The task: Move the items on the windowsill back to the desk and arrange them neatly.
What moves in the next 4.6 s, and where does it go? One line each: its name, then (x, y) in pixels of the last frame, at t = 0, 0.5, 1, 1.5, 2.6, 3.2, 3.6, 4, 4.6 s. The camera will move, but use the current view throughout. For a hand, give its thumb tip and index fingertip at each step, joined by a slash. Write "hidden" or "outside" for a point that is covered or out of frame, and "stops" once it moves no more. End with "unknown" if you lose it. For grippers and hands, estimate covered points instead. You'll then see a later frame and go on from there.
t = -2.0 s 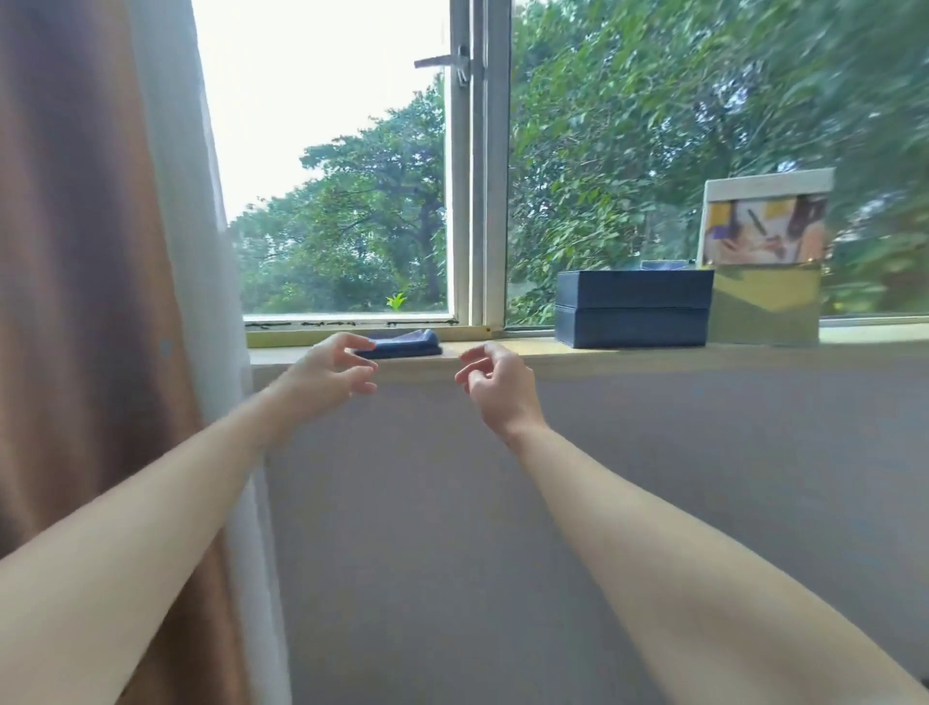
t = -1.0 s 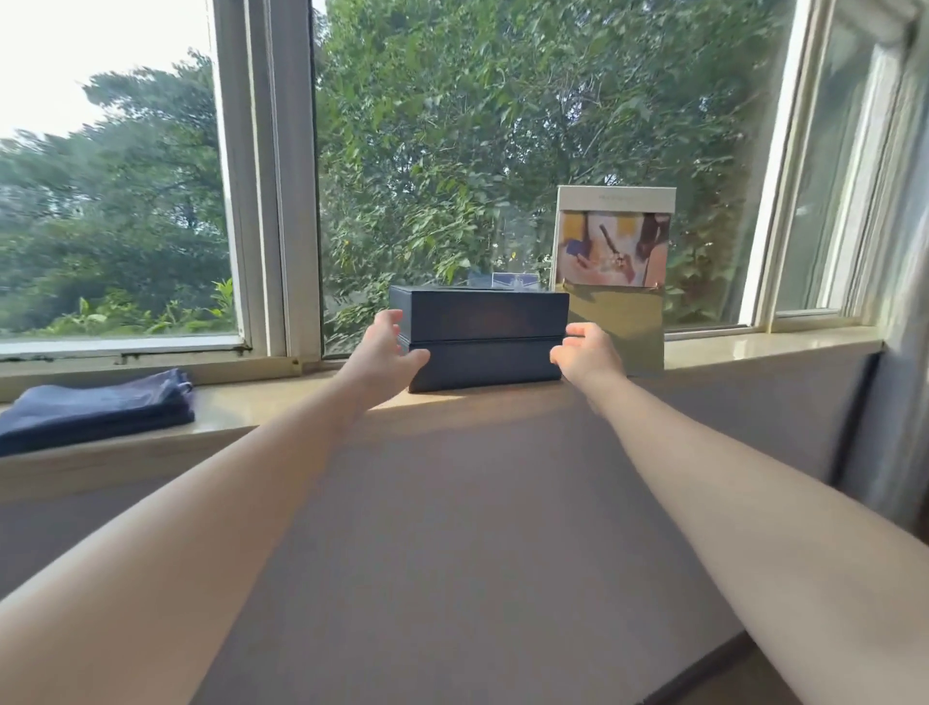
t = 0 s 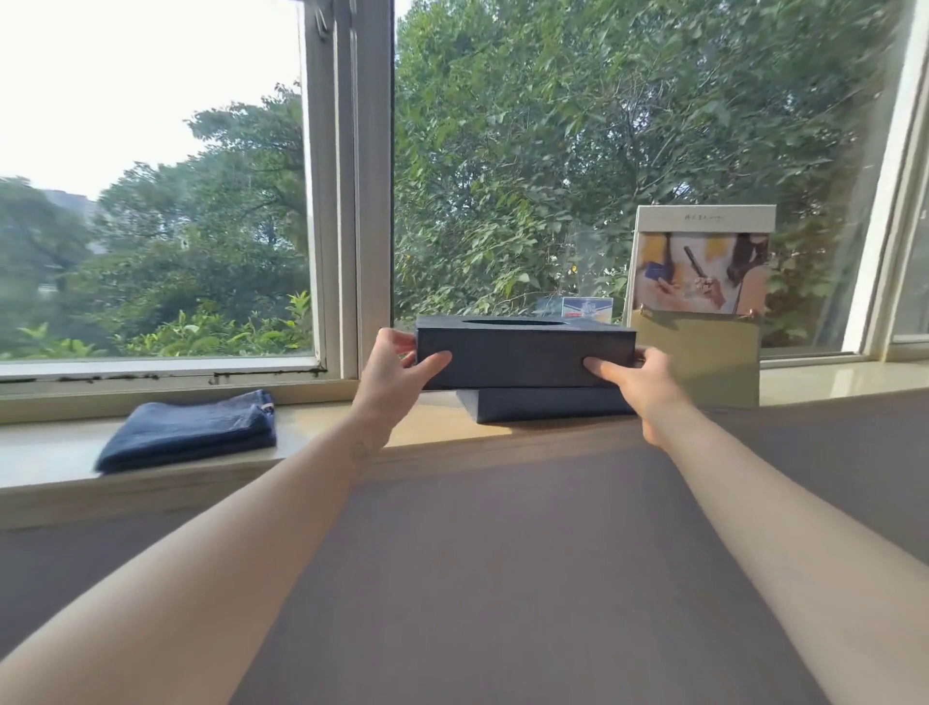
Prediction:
dark blue tissue box: (525, 353) (382, 383) (25, 508) outside hidden hidden hidden hidden hidden
left hand: (444, 349)/(418, 342) (263, 385)/(232, 369) outside unknown
right hand: (583, 356)/(615, 350) (460, 385)/(496, 374) (207, 477)/(275, 442) outside unknown

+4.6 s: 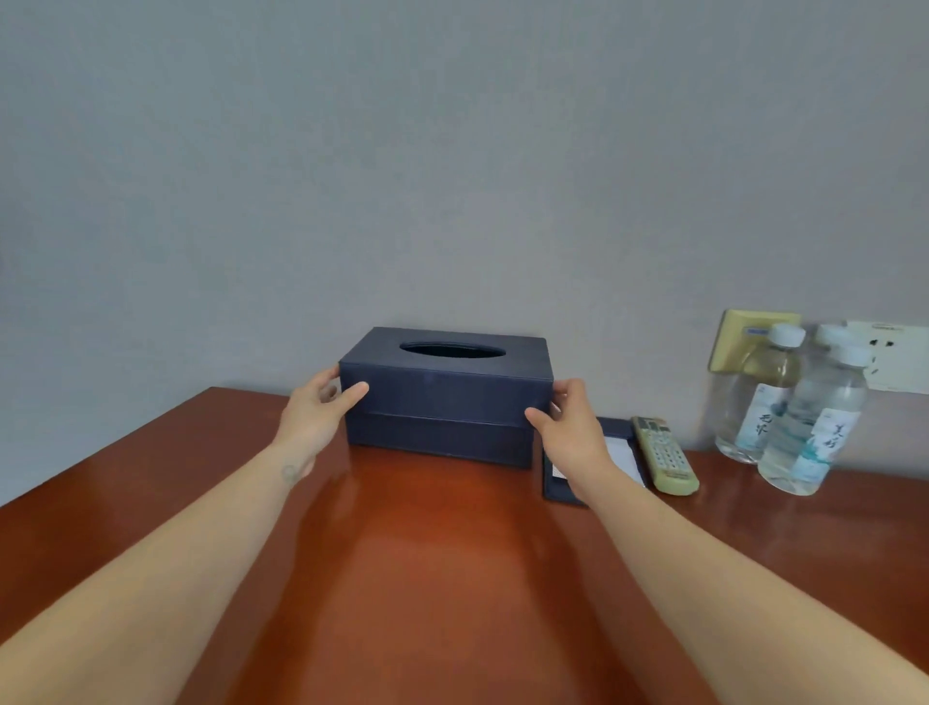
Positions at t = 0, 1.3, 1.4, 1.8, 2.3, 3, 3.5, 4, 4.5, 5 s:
left hand: (365, 380)/(352, 360) (500, 408)/(462, 382) (557, 429)/(524, 397) outside/(854, 496) unknown
right hand: (532, 407)/(544, 391) (689, 478)/(684, 463) (742, 496)/(738, 483) outside unknown

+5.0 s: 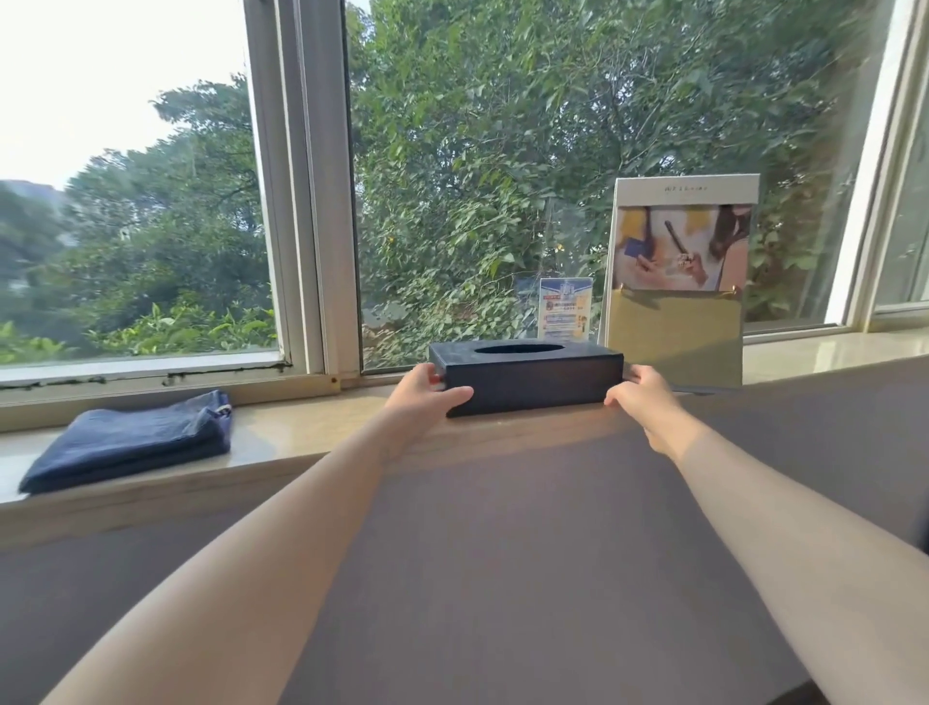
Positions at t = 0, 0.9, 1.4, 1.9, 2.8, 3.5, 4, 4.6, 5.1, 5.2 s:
dark blue tissue box: (527, 378) (365, 422) outside hidden hidden hidden hidden hidden hidden hidden
left hand: (468, 390)/(451, 372) (248, 435)/(223, 403) outside unknown
right hand: (604, 400)/(625, 369) (462, 409)/(481, 406) (215, 481)/(237, 468) outside unknown

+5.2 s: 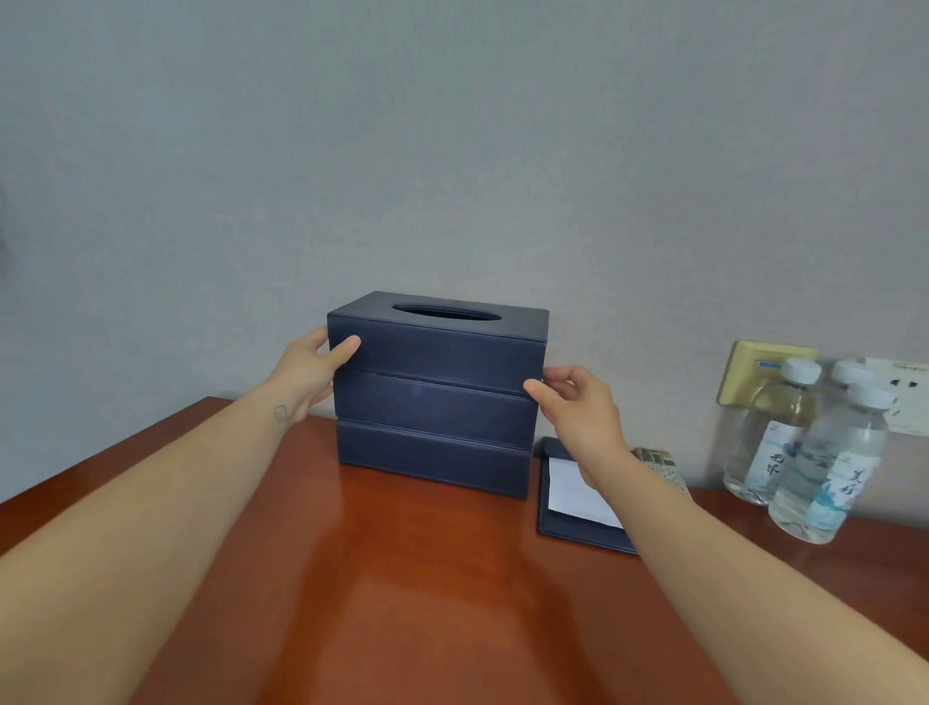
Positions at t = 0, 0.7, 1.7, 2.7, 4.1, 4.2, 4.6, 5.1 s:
left hand: (358, 335)/(355, 322) (465, 419)/(412, 400) unknown
right hand: (528, 381)/(540, 371) (647, 468)/(653, 445) unknown

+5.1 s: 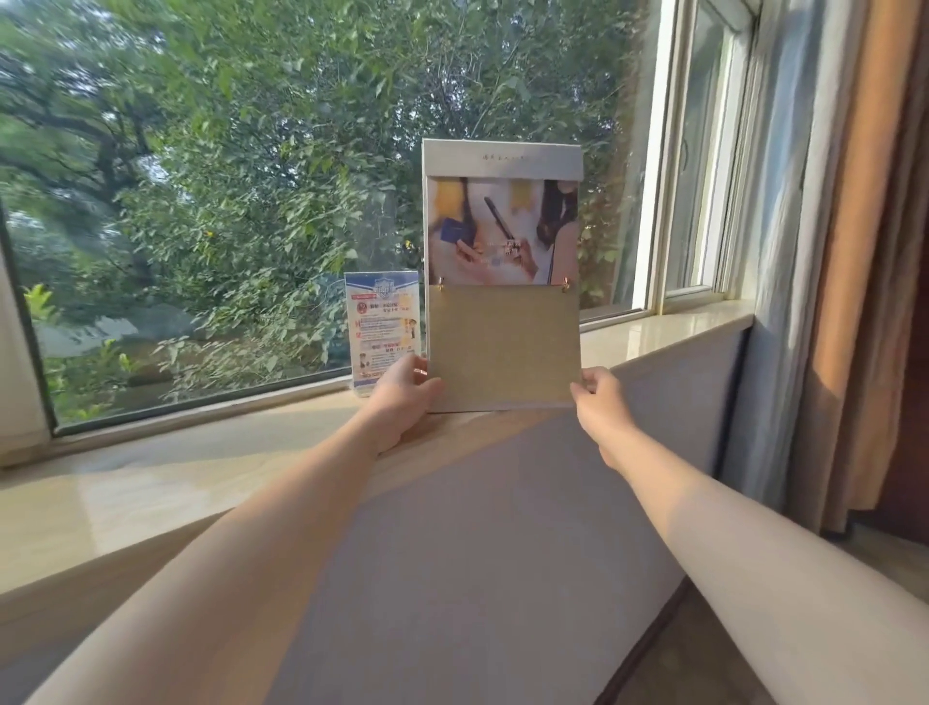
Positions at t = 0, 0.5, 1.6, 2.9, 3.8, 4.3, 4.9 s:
desk calendar with photo: (502, 278) (500, 259) hidden hidden hidden hidden hidden
left hand: (439, 380)/(434, 371) (417, 382)/(418, 379) unknown
right hand: (575, 384)/(572, 379) (598, 388)/(594, 387) outside unknown

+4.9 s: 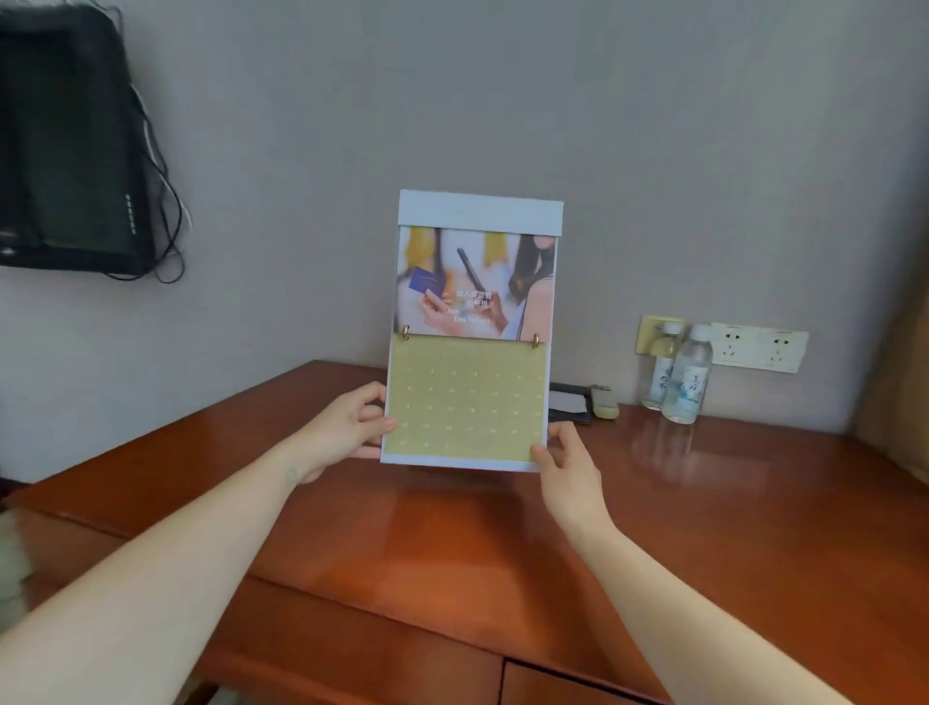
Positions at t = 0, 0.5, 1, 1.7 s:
desk calendar with photo: (472, 334) (359, 356) (332, 329) (352, 311)
left hand: (394, 418)/(399, 415) (294, 425)/(300, 421) (284, 382)/(283, 387) (311, 361)/(308, 364)
right hand: (542, 445)/(535, 442) (413, 433)/(416, 433) (379, 390)/(382, 388) (377, 381)/(390, 355)

